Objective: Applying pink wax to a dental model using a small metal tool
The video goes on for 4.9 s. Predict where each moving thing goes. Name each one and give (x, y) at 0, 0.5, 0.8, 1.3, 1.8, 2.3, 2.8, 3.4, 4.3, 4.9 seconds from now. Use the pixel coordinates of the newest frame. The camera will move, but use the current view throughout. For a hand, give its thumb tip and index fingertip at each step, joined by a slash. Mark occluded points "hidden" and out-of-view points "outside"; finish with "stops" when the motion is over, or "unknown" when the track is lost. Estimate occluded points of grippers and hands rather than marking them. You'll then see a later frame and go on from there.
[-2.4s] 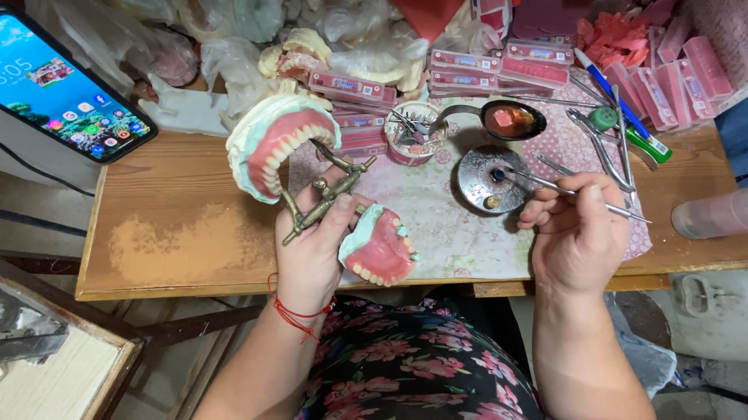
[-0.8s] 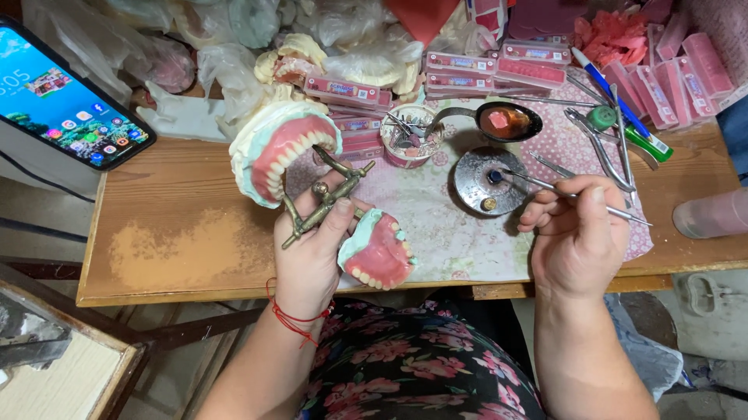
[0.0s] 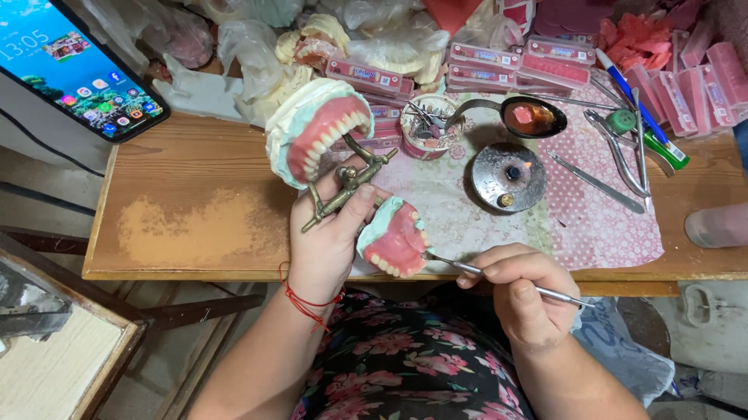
thin metal wax spatula: (508, 280) (507, 286) (508, 289) (505, 296) (521, 302) (524, 303) (494, 282) (488, 281) (503, 293) (554, 267)
right hand: (519, 286)/(491, 275) (517, 291)/(488, 281) (515, 292)/(487, 284) (509, 301)/(483, 294) (532, 314)/(502, 298) (534, 314)/(503, 298) (505, 292)/(471, 277) (494, 290)/(466, 278) (508, 304)/(478, 287) (565, 272)/(545, 263)

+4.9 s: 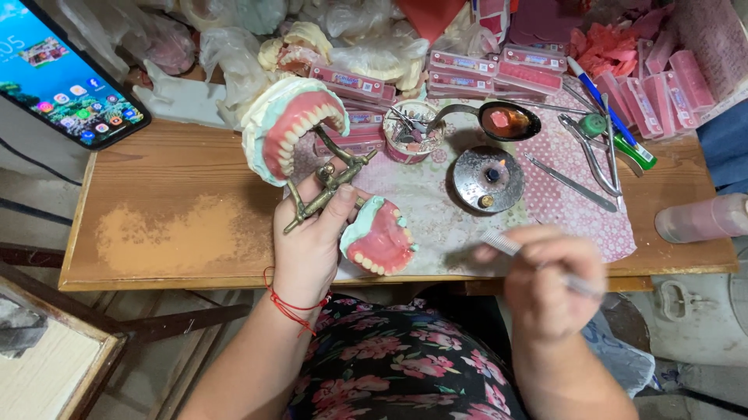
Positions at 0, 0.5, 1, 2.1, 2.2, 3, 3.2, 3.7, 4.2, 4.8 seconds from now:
thin metal wax spatula: (532, 261) (587, 158) (502, 243) (488, 256) (491, 260) (471, 255) (479, 264) (474, 245) (476, 249) (543, 220)
left hand: (349, 183)/(346, 160) (345, 187)/(341, 166) (357, 184)/(357, 169) (359, 186)/(353, 160) (358, 186)/(353, 159) (359, 188)/(350, 159) (359, 186)/(350, 160) (360, 186)/(351, 161) (359, 187)/(350, 159) (357, 187)/(361, 174)
right hand: (542, 266)/(524, 257) (603, 148)/(578, 150) (532, 237)/(502, 241) (500, 264)/(475, 254) (502, 268)/(477, 256) (476, 266)/(456, 253) (485, 273)/(462, 259) (480, 253)/(459, 246) (483, 254)/(463, 247) (562, 224)/(535, 216)

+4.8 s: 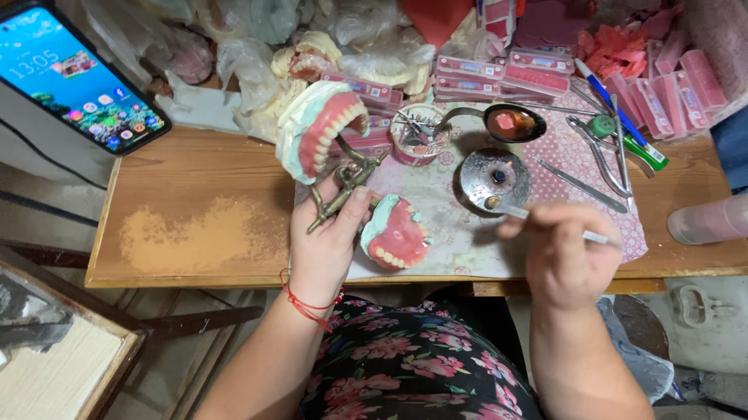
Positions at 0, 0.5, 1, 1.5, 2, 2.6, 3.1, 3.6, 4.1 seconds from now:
brass articulator with dental models: (348, 186) (343, 193) (357, 206) (360, 201) (363, 197) (366, 202) stops
thin metal wax spatula: (547, 222) (569, 194) (571, 200) (598, 154) (598, 155) (497, 237) (502, 242) (507, 245) (516, 254)
left hand: (365, 190)/(368, 177) (359, 202)/(360, 172) (363, 216)/(381, 202) (379, 218)/(373, 181) (383, 216)/(366, 175) (393, 218)/(372, 177) stops
right hand: (566, 225)/(539, 217) (594, 187)/(566, 190) (598, 189)/(570, 197) (620, 143)/(594, 146) (612, 144)/(590, 148) (513, 239)/(492, 237) (518, 247)/(492, 242) (521, 251)/(495, 247) (530, 255)/(507, 253)

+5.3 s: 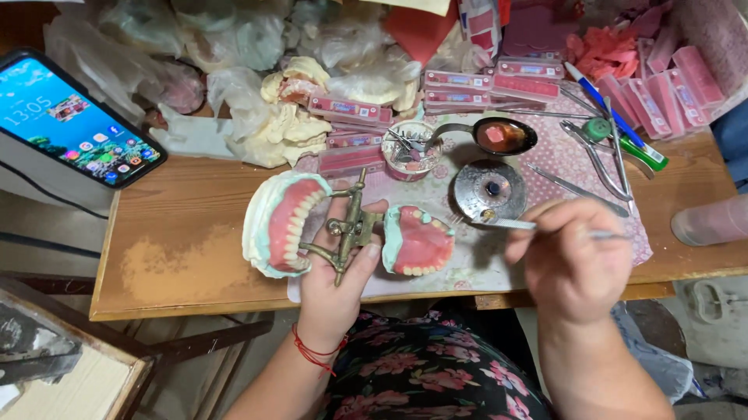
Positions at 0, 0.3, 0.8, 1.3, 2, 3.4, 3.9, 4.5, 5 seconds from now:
thin metal wax spatula: (543, 229) (490, 253) (489, 256) (491, 256) (501, 263) (573, 198) (535, 243) (507, 259) (520, 264)
left hand: (373, 250)/(346, 199) (376, 251)/(349, 193) (379, 246)/(351, 189) (378, 248)/(353, 194) (379, 247)/(352, 192) (357, 252)/(341, 202) (364, 253)/(352, 203) (368, 256)/(347, 199) (369, 261)/(348, 206)
right hand: (566, 225)/(542, 226) (508, 256)/(485, 254) (501, 264)/(481, 259) (498, 265)/(477, 258) (512, 268)/(489, 265) (597, 191)/(574, 192) (558, 241)/(535, 240) (517, 268)/(495, 261) (529, 273)/(509, 266)

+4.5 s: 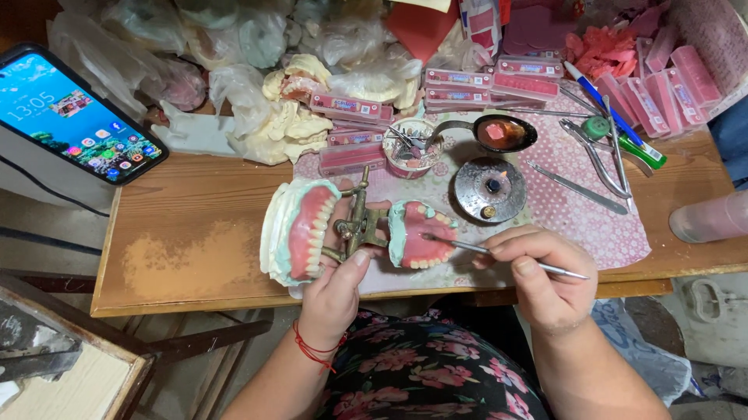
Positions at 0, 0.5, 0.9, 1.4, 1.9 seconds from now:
thin metal wax spatula: (505, 255) (518, 260) (524, 266) (593, 161) (593, 166)
left hand: (367, 253)/(345, 197) (367, 258)/(346, 203) (363, 251)/(350, 199) (367, 249)/(337, 186) (366, 239)/(337, 183)
right hand: (514, 264)/(493, 257) (527, 269)/(506, 262) (538, 271)/(517, 262) (615, 151)/(592, 154) (616, 157)/(594, 160)

